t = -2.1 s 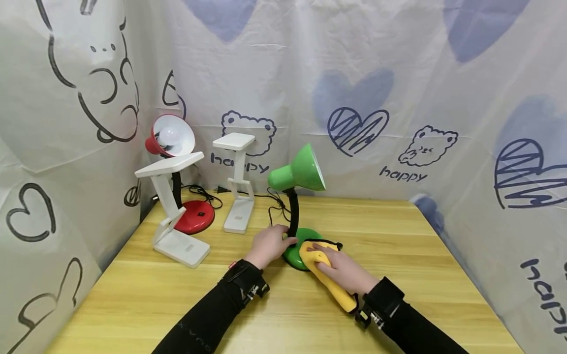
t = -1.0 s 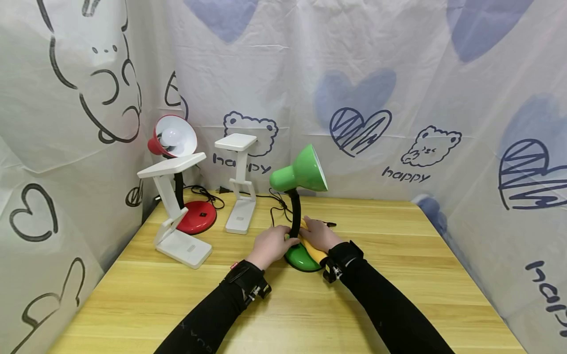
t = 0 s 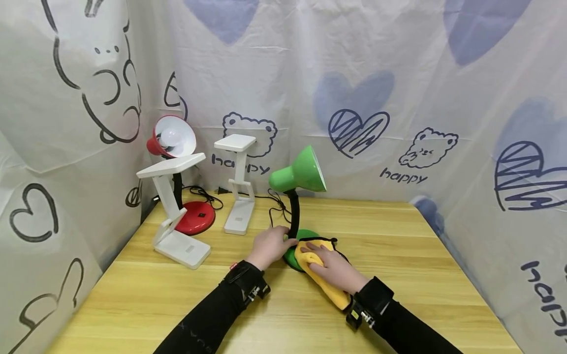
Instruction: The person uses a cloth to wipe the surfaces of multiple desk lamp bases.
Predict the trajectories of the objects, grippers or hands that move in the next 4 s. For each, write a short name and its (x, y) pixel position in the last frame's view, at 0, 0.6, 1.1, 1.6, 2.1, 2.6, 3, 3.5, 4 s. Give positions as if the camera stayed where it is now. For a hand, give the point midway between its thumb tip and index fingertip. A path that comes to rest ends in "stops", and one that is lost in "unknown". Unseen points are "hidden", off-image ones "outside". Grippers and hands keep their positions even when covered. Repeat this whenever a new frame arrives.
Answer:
yellow cloth with black edging: (321, 270) (315, 254) (310, 249) (319, 260) (320, 275) (321, 264) (317, 252) (317, 254) (323, 270)
right hand: (303, 253) (304, 230) (301, 225) (303, 240) (303, 267) (304, 245) (305, 228) (304, 228) (302, 249)

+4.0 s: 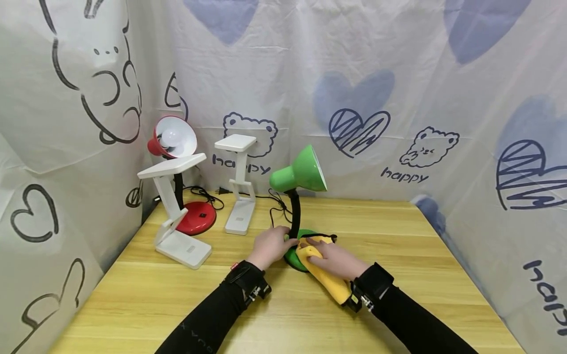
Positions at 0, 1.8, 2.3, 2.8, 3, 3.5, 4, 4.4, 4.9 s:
green desk lamp: (296, 206) (295, 205) (295, 205) (295, 206) (296, 206) (302, 203) (333, 192) (353, 186) (362, 181)
yellow cloth with black edging: (323, 269) (352, 229) (388, 253) (394, 258) (402, 259) (408, 260) stops
left hand: (293, 238) (293, 238) (293, 239) (291, 243) (294, 258) (306, 260) (331, 241) (348, 231) (355, 226)
right hand: (302, 249) (362, 210) (404, 239) (404, 249) (410, 253) (417, 253) stops

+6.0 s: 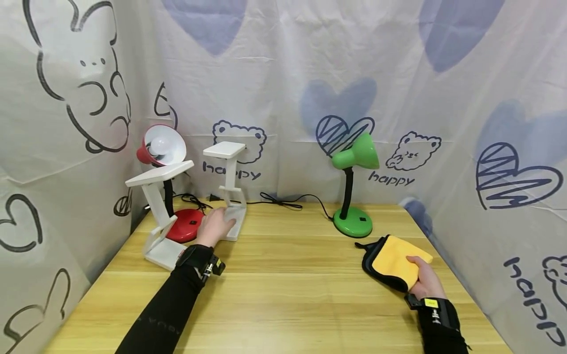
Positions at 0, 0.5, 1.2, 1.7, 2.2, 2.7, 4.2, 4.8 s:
yellow cloth with black edging: (394, 262) (395, 262) (394, 261) (394, 261) (394, 261) (393, 261) (297, 276) (293, 258)
white folding desk lamp: (230, 190) (230, 190) (259, 205) (292, 223) stops
left hand: (228, 213) (227, 219) (255, 238) (287, 259) (283, 222) (291, 223) stops
right hand: (403, 254) (403, 255) (402, 255) (403, 255) (403, 255) (402, 254) (287, 291) (280, 270)

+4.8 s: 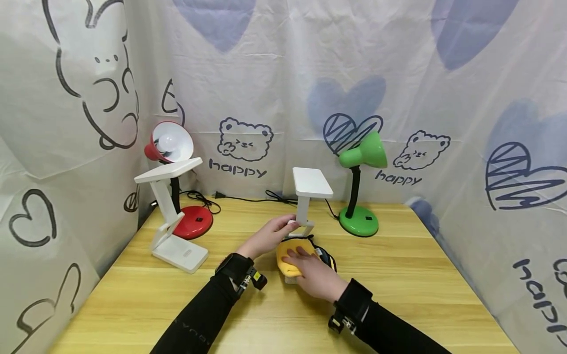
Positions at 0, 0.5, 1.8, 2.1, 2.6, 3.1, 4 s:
yellow cloth with black edging: (299, 257) (296, 247) (301, 278) (298, 264) (296, 247) (297, 258) (299, 276)
right hand: (286, 268) (280, 255) (286, 291) (284, 274) (281, 255) (281, 268) (286, 289)

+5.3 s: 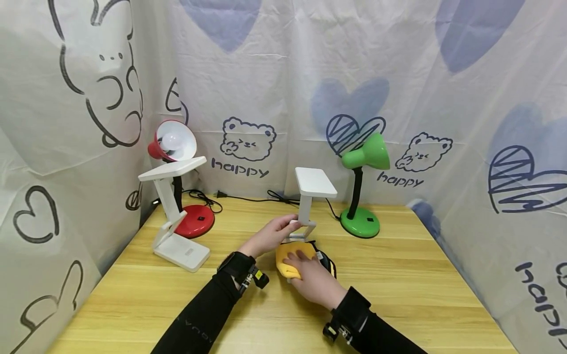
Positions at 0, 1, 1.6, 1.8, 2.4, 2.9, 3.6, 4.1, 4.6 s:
yellow cloth with black edging: (299, 259) (300, 269) (297, 249) (297, 248) (299, 264) (302, 280) (298, 254) (297, 246) (298, 258)
right hand: (283, 269) (285, 282) (283, 257) (283, 255) (284, 275) (287, 294) (284, 262) (283, 256) (283, 269)

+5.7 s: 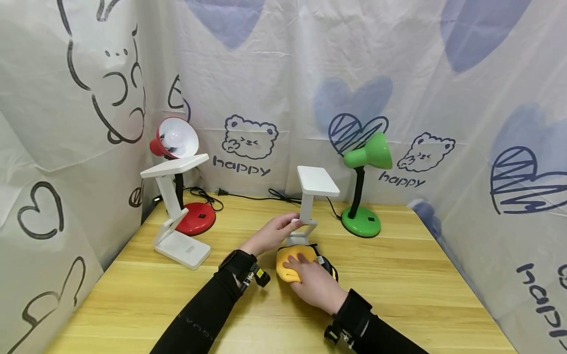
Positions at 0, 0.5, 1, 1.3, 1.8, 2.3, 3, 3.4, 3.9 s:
yellow cloth with black edging: (300, 263) (298, 246) (299, 254) (301, 269) (302, 272) (299, 252) (300, 254) (308, 271) (348, 243)
right hand: (284, 273) (284, 254) (284, 263) (286, 280) (288, 284) (286, 261) (289, 261) (304, 282) (343, 231)

